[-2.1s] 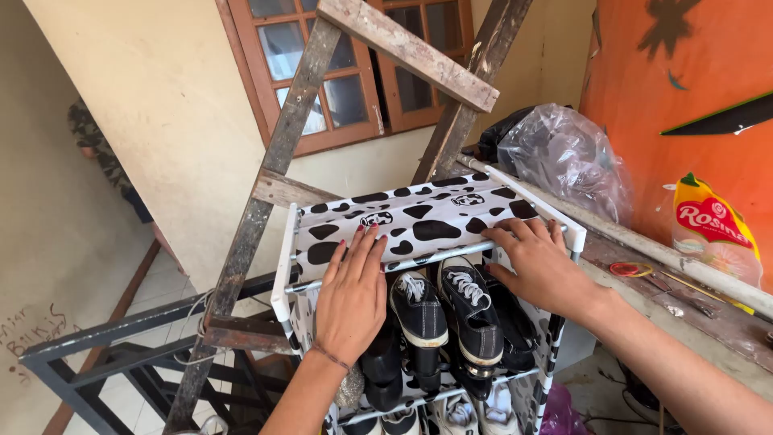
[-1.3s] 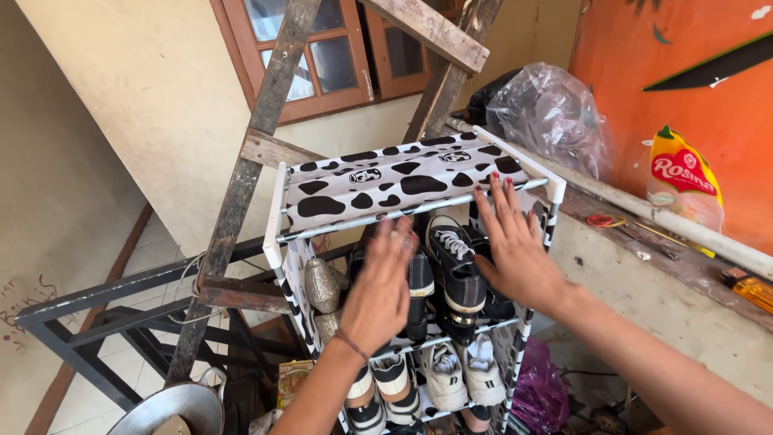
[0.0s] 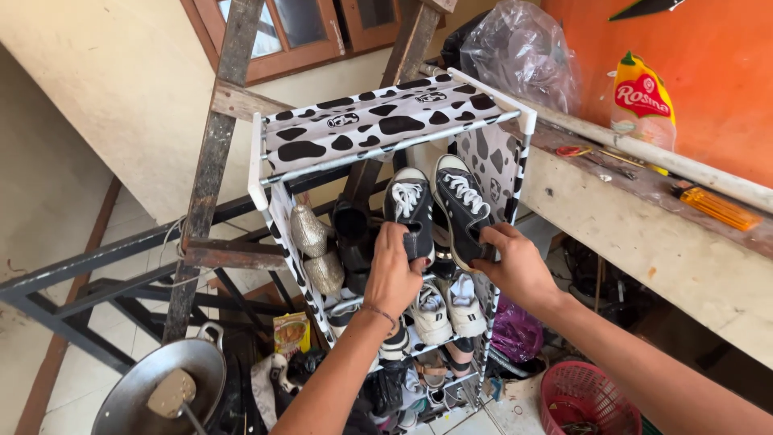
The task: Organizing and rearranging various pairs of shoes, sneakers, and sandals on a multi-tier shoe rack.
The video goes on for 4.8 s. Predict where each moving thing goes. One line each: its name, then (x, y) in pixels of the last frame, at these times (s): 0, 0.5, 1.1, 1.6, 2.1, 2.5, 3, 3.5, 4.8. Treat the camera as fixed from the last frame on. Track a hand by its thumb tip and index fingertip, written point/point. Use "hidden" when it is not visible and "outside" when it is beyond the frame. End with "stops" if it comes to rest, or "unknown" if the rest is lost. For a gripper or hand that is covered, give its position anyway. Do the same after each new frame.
black canvas sneaker with white laces: (409, 214) (439, 274) (452, 365) (445, 375) (440, 360) (427, 312) (431, 298) (432, 295) (442, 294)
black canvas sneaker with white laces: (463, 210) (491, 259) (508, 352) (500, 365) (491, 350) (471, 307) (473, 285) (467, 286) (476, 296)
left hand: (422, 258)/(406, 233) (452, 345)/(439, 321) outside outside outside/(441, 423) (441, 359)/(429, 336) (438, 315)/(426, 295) (452, 315)/(437, 293) (451, 329)/(452, 307)
right hand: (475, 266)/(483, 241) (517, 335)/(520, 312) outside/(539, 419) outside (523, 434)/(524, 415) (497, 349)/(490, 328) (483, 310)/(473, 290) (478, 316)/(471, 293) (489, 312)/(481, 298)

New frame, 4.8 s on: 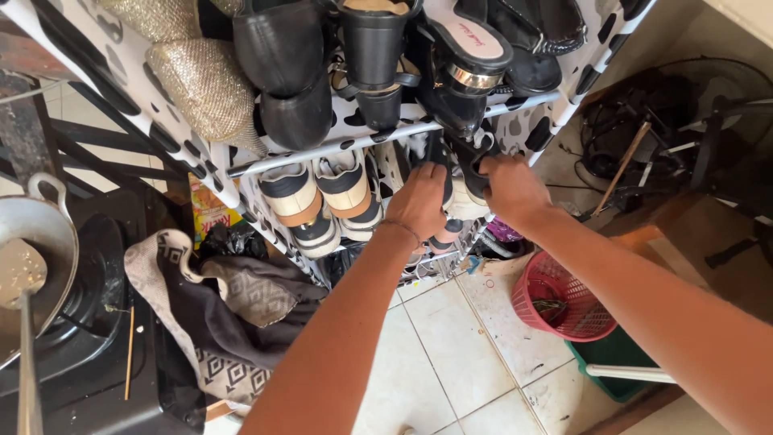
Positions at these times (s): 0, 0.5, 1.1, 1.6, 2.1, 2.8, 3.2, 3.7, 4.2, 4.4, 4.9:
black canvas sneaker with white laces: (428, 155) (426, 159) (413, 156) (412, 172) stops
black canvas sneaker with white laces: (472, 163) (476, 165) (469, 147) (470, 187) stops
knotted black plastic bag: (343, 261) (343, 261) (343, 261) (343, 261) (343, 261) (354, 273) (371, 284) (391, 299) (413, 301) (416, 310) (401, 309)
left hand: (433, 207)/(440, 178) (429, 201)/(442, 178) (411, 204)/(409, 154) (376, 313)/(375, 287) (349, 296)/(347, 269) (346, 292)/(351, 288) (326, 285)/(326, 286) (349, 290)/(332, 285) (363, 303)/(337, 293) (361, 316)/(336, 301) (324, 317)/(315, 296)
right hand: (491, 192)/(484, 171) (484, 204)/(477, 169) (461, 207)/(449, 164) (416, 294)/(400, 273) (363, 297)/(359, 273) (360, 291)/(367, 276) (398, 304)/(396, 283) (440, 307)/(427, 289) (470, 309)/(455, 277) (477, 314)/(465, 275) (476, 312)/(462, 265)

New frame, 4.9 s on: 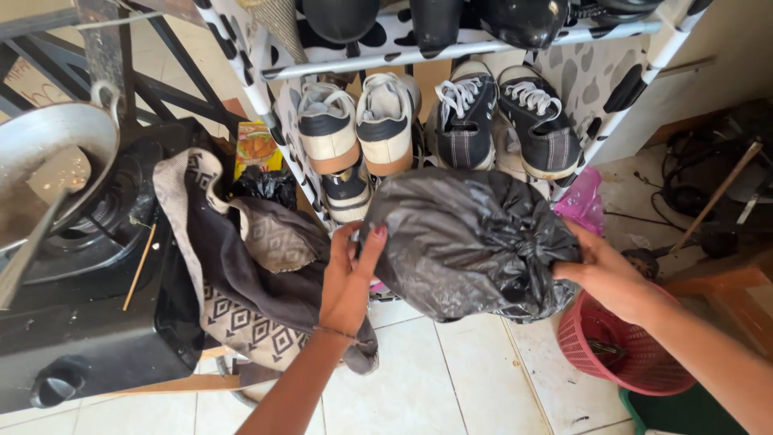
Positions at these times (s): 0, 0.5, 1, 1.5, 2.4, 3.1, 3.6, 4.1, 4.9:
knotted black plastic bag: (465, 245) (444, 180) (461, 193) (521, 204) (438, 157) hidden hidden hidden hidden
left hand: (379, 235)/(368, 226) (320, 147)/(322, 137) (324, 139)/(344, 146) (348, 159)/(350, 171) (118, 128)/(137, 150) unknown
right hand: (549, 276)/(534, 223) (521, 217)/(506, 190) (563, 222)/(549, 217) (644, 203)/(614, 194) (619, 99)/(574, 80) outside unknown

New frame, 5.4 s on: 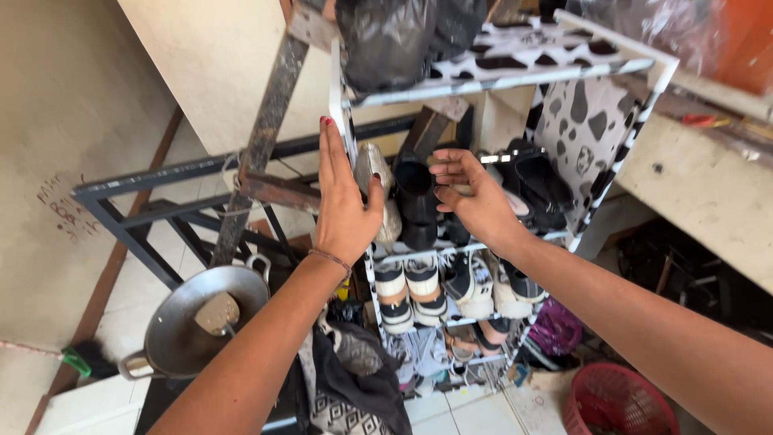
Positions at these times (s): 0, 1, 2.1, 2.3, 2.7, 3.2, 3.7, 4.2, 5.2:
left hand: (370, 179)/(326, 119) (428, 373)/(417, 333) (424, 403)/(412, 382) (418, 398)/(409, 378) (416, 387)/(416, 379) (415, 387)/(417, 380) (417, 391)/(418, 381) (409, 383)/(411, 374) (411, 383)/(409, 366)
right hand: (439, 193)/(436, 158) (467, 356)/(454, 335) (447, 403)/(444, 381) (443, 400)/(441, 376) (442, 399)/(440, 381) (428, 395)/(425, 378) (444, 395)/(427, 387) (435, 388)/(424, 374) (451, 381)/(436, 367)

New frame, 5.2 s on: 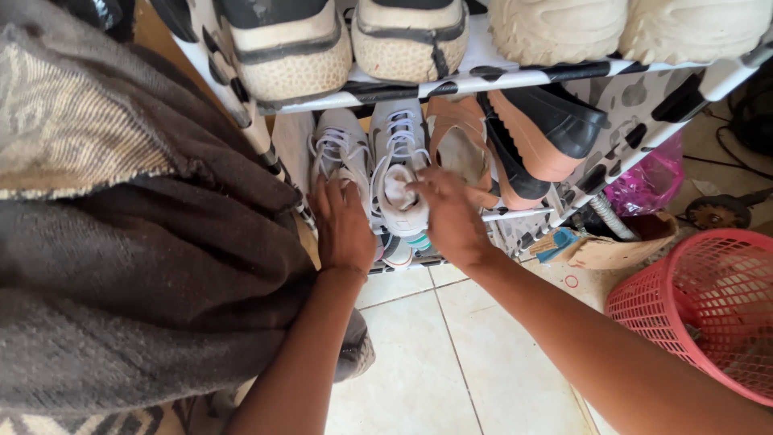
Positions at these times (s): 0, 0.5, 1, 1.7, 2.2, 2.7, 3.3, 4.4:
white Nike sneaker: (400, 163) (400, 171) (398, 159) (398, 150) (399, 162) (409, 182) (403, 203) (403, 203)
white Nike sneaker: (341, 163) (337, 192) stops
orange strap sandal: (460, 147) (465, 160) (459, 152) (456, 157) (455, 165) (461, 158) (394, 158) (393, 156)
left hand: (357, 219)/(352, 184) (422, 246)/(424, 210) (402, 206)/(411, 187) (411, 196)/(418, 172) (407, 210)/(416, 193) (394, 211)/(397, 189) (392, 170)/(388, 149) (434, 202)/(400, 156)
right hand: (439, 214)/(410, 187) (477, 218)/(469, 177) (457, 204)/(444, 168) (491, 192)/(473, 154) (473, 220)/(459, 198) (470, 163)/(472, 146) (397, 188)/(387, 175) (513, 230)/(507, 191)

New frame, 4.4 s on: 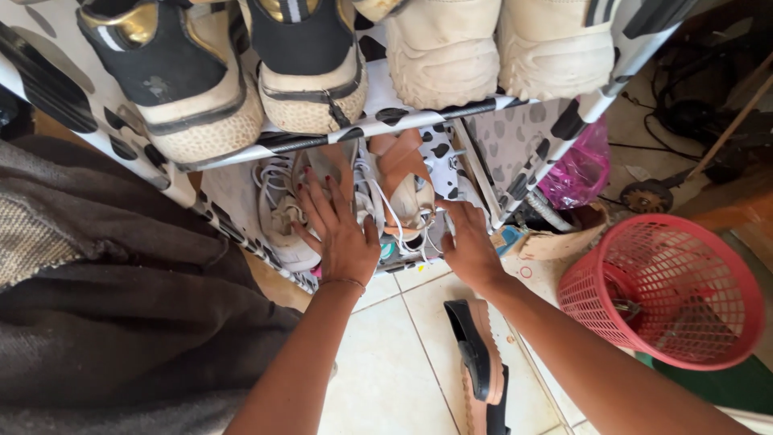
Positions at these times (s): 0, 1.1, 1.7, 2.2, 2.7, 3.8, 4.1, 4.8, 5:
orange strap sandal: (331, 175) (321, 203) (321, 203) (321, 203) (321, 203) (321, 203) (321, 203) hidden hidden
black loafer with tan sole: (476, 348) (476, 348) (478, 350) (461, 367) (431, 364) (389, 379) (390, 379) (391, 392) (392, 391)
black loafer with tan sole: (486, 408) (486, 408) (486, 408) (486, 408) (486, 408) (448, 380) (476, 404) (452, 430) (412, 423)
left hand: (370, 221)/(329, 181) (450, 337)/(449, 288) (455, 362)/(449, 322) (428, 365)/(435, 325) (391, 386)/(390, 372) (377, 410)/(381, 410) (382, 433)/(385, 416) outside (405, 420)/(403, 427)
right hand: (451, 237)/(439, 201) (504, 354)/(509, 315) (477, 403)/(499, 352) (493, 389)/(487, 356) (491, 375)/(497, 351) (469, 406)/(466, 395) outside/(474, 433) outside/(453, 428) outside/(420, 426)

